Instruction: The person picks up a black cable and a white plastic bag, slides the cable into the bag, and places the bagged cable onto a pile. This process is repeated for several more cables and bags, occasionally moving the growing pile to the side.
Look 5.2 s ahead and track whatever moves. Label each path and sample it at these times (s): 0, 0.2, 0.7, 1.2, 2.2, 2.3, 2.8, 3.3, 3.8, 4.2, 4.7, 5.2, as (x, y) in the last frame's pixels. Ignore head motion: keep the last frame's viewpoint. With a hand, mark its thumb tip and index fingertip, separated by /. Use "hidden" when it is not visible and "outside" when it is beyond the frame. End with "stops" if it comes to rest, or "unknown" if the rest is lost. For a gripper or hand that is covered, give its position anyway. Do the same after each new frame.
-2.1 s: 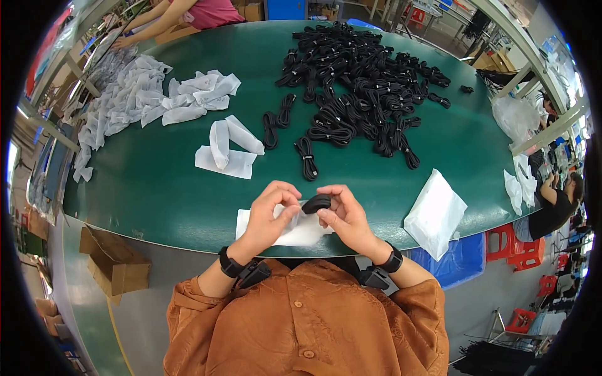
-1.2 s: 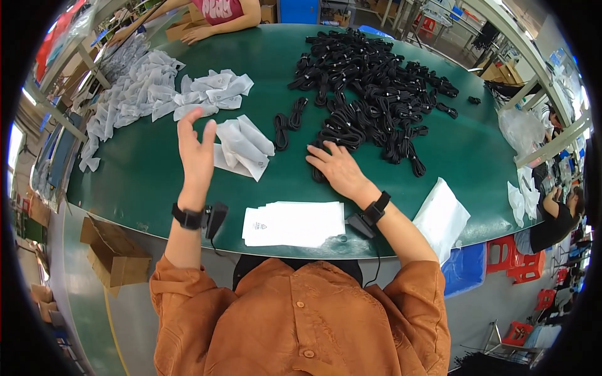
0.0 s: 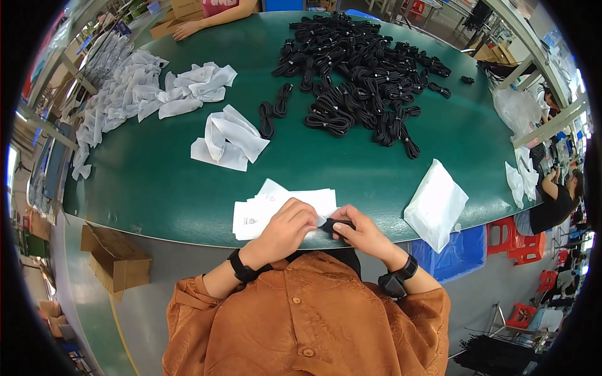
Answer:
coiled black cable: (336, 226) (325, 214) hidden hidden hidden hidden hidden hidden hidden hidden hidden hidden
coiled black cable: (326, 124) (326, 124) (323, 123) (338, 184) (323, 211) (318, 208) hidden hidden hidden hidden hidden hidden
coiled black cable: hidden hidden hidden (328, 129) (328, 129) (328, 129) (328, 129) (331, 134) (338, 219) (338, 230) hidden hidden
white plastic bag: (285, 200) (294, 211) (238, 154) (230, 153) (230, 153) (230, 153) (230, 153) (230, 153) (230, 153) (230, 153) (230, 153) hidden
white plastic bag: hidden hidden (288, 216) (282, 217) (296, 215) (297, 212) (282, 184) (285, 148) (285, 148) (285, 148) (285, 148) (274, 152)
white plastic bag: hidden hidden hidden hidden hidden hidden hidden (284, 215) (299, 215) (299, 225) (289, 180) (264, 175)
left hand: (312, 223)/(311, 221) (304, 209)/(301, 207) (227, 139)/(227, 133) (314, 223)/(311, 220) (305, 210)/(301, 207) (302, 204)/(297, 203) (264, 162)/(269, 161) (314, 226)/(313, 220) (305, 217)/(302, 215) (309, 220)/(310, 221) (280, 175)/(275, 175) (262, 148)/(263, 146)
right hand: (335, 232)/(328, 216) (329, 225)/(317, 211) (336, 131)/(333, 118) (356, 189)/(353, 181) (321, 219)/(327, 201) (315, 218)/(322, 199) (299, 183)/(299, 170) (339, 145)/(341, 139) (360, 225)/(356, 217) (342, 227)/(339, 219) (325, 166)/(324, 150) (283, 141)/(283, 138)

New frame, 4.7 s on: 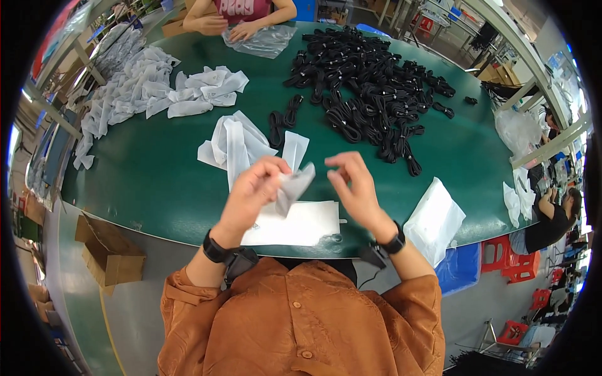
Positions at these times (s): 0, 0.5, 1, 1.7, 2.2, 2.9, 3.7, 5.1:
coiled black cable: (293, 111) (293, 111) (293, 111) (293, 111) (293, 111) (293, 111) (341, 209) hidden
white plastic bag: (294, 149) (280, 160) hidden hidden hidden hidden hidden hidden
white plastic bag: (293, 189) (267, 182) hidden hidden hidden hidden hidden hidden
pile of bagged cables: (235, 147) (235, 147) (244, 153) (226, 106) (213, 70) stops
white plastic bag: hidden hidden hidden hidden hidden (304, 241) (290, 223) (270, 167)
left hand: (284, 183)/(279, 183) (267, 155)/(268, 154) (237, 177)/(223, 146) (235, 133)/(233, 104) (259, 147)/(256, 109) (271, 236)/(270, 199) (315, 232)/(313, 227) (254, 153)/(259, 151)
right hand: (328, 177)/(328, 162) (287, 150)/(288, 147) (274, 193)/(274, 152) (246, 148)/(249, 117) (308, 98)/(316, 77) (311, 151)/(309, 127) (345, 218)/(343, 198) (315, 182)/(311, 168)

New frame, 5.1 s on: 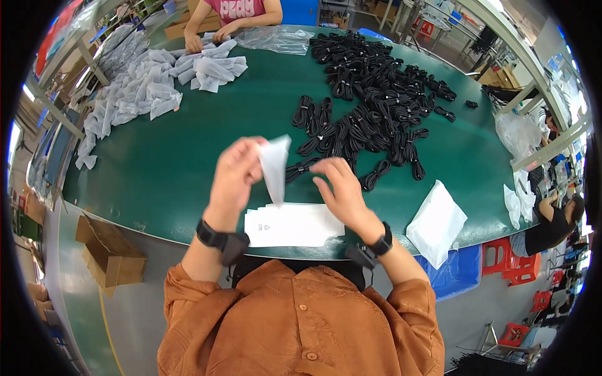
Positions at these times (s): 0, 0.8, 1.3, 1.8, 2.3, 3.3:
coiled black cable: (301, 169) (346, 220) (343, 242) (335, 240) hidden hidden
coiled black cable: (350, 160) (350, 160) (350, 160) (350, 160) (350, 160) (338, 238)
white plastic bag: (275, 167) (240, 128) stops
white plastic bag: (293, 225) (299, 224) (298, 225) (310, 230) (283, 178) (220, 139)
left hand: (259, 154)/(264, 152) (318, 227)/(315, 224) (312, 230)/(313, 228) (310, 233)/(311, 231) (270, 170)/(272, 165) (312, 233)/(310, 230)
right hand: (319, 184)/(315, 170) (356, 228)/(352, 215) (348, 233)/(341, 229) (336, 236)/(330, 232) (344, 191)/(340, 178) (345, 248)/(344, 232)

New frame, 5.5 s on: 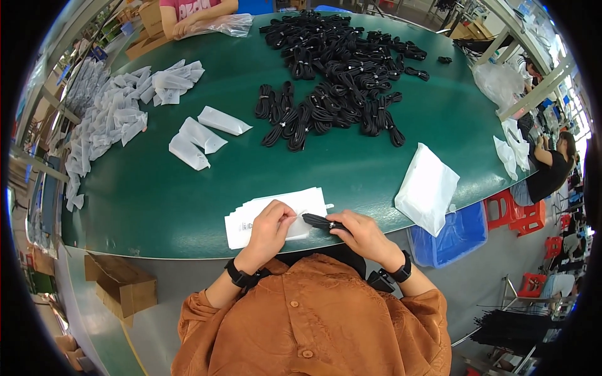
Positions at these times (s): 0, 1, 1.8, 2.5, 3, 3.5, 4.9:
coiled black cable: (324, 224) (295, 194) hidden hidden hidden hidden hidden
coiled black cable: hidden hidden (370, 149) (316, 224) (313, 221) hidden hidden
coiled black cable: hidden hidden hidden (367, 169) (367, 169) (367, 164) (324, 229)
white plastic bag: (292, 218) (290, 202) (197, 139) stops
white plastic bag: hidden hidden (277, 220) (288, 221) (295, 220) (240, 171) (209, 157)
white plastic bag: hidden hidden hidden hidden hidden (276, 221) (289, 223)
left hand: (291, 218)/(290, 218) (279, 186)/(282, 191) (302, 225)/(298, 222) (295, 219)/(294, 215) (296, 216)/(292, 212) (233, 157)/(235, 154) (297, 225)/(298, 222)
right hand: (334, 230)/(333, 218) (304, 210)/(300, 197) (362, 150)/(369, 140) (335, 231)/(322, 217) (317, 225)/(309, 211) (364, 172)/(369, 153) (324, 231)/(320, 217)

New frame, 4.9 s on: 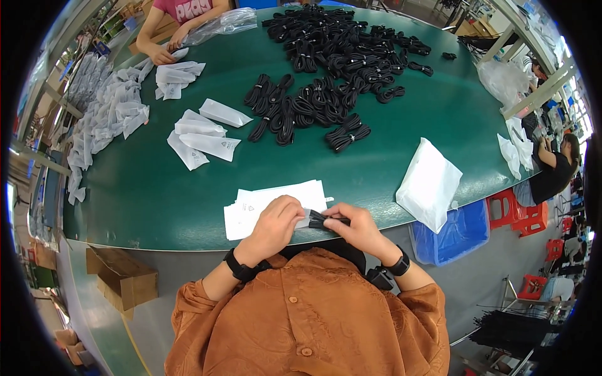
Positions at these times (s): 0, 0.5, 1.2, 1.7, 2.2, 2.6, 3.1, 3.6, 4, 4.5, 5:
coiled black cable: (326, 221) (323, 219) (319, 220) (318, 199) hidden hidden hidden hidden hidden hidden hidden
coiled black cable: (352, 138) (352, 138) (352, 138) (352, 138) (362, 143) (349, 152) (349, 177) (328, 219) (318, 221) (314, 218) (276, 184)
coiled black cable: (343, 130) (343, 130) (343, 130) (343, 130) (343, 130) (337, 150) (320, 174) stops
white plastic bag: (292, 213) (271, 191) (270, 186) (297, 205) (233, 158) (214, 156) stops
white plastic bag: hidden hidden hidden hidden hidden (278, 207) (286, 211) (295, 216) (264, 203) (267, 201) (276, 195)
left hand: (299, 216)/(300, 213) (294, 216)/(297, 214) (292, 210)/(291, 206) (303, 191)/(300, 190) (244, 136)/(241, 130) (308, 216)/(306, 210) (300, 211)/(297, 210) (299, 213)/(298, 211) (292, 213)/(291, 210) (293, 217)/(292, 216) (262, 178)/(265, 180)
right hand: (327, 223)/(323, 209) (326, 205)/(321, 212) (325, 210)/(322, 212) (320, 208)/(316, 197) (351, 142)/(356, 129) (346, 165)/(353, 153) (360, 188)/(360, 168) (335, 220)/(327, 208) (329, 223)/(327, 213) (324, 222)/(321, 211) (314, 194)/(310, 174)

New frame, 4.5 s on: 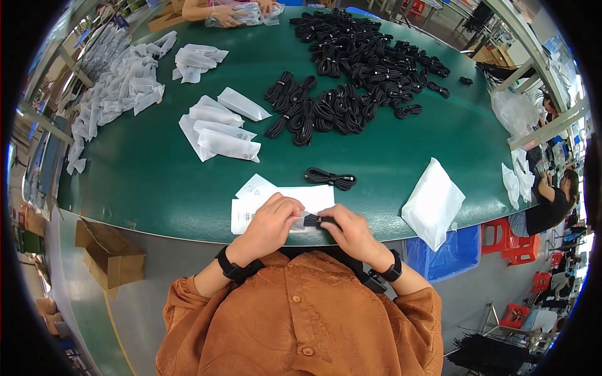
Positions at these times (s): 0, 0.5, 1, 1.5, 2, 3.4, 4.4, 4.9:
coiled black cable: (318, 221) (289, 182) hidden hidden hidden hidden hidden hidden
coiled black cable: (330, 178) (330, 178) (330, 181) (327, 211) (362, 215) (324, 197) hidden hidden
coiled black cable: hidden hidden hidden hidden hidden hidden (338, 137) (347, 192)
white plastic bag: (271, 197) (282, 193) (203, 142) stops
white plastic bag: hidden hidden (281, 210) (290, 209) (289, 210) (296, 219) (241, 119) (241, 119)
left hand: (295, 217)/(295, 215) (272, 174)/(275, 176) (310, 218)/(310, 207) (301, 208)/(298, 206) (296, 210)/(294, 208) (307, 203)/(301, 200) (304, 217)/(304, 207) (310, 214)/(305, 209)
right hand: (325, 226)/(324, 214) (321, 196)/(320, 176) (343, 195)/(340, 176) (347, 222)/(335, 204) (353, 218)/(356, 198) (316, 208)/(325, 185) (335, 146)/(337, 129) (354, 201)/(355, 190)

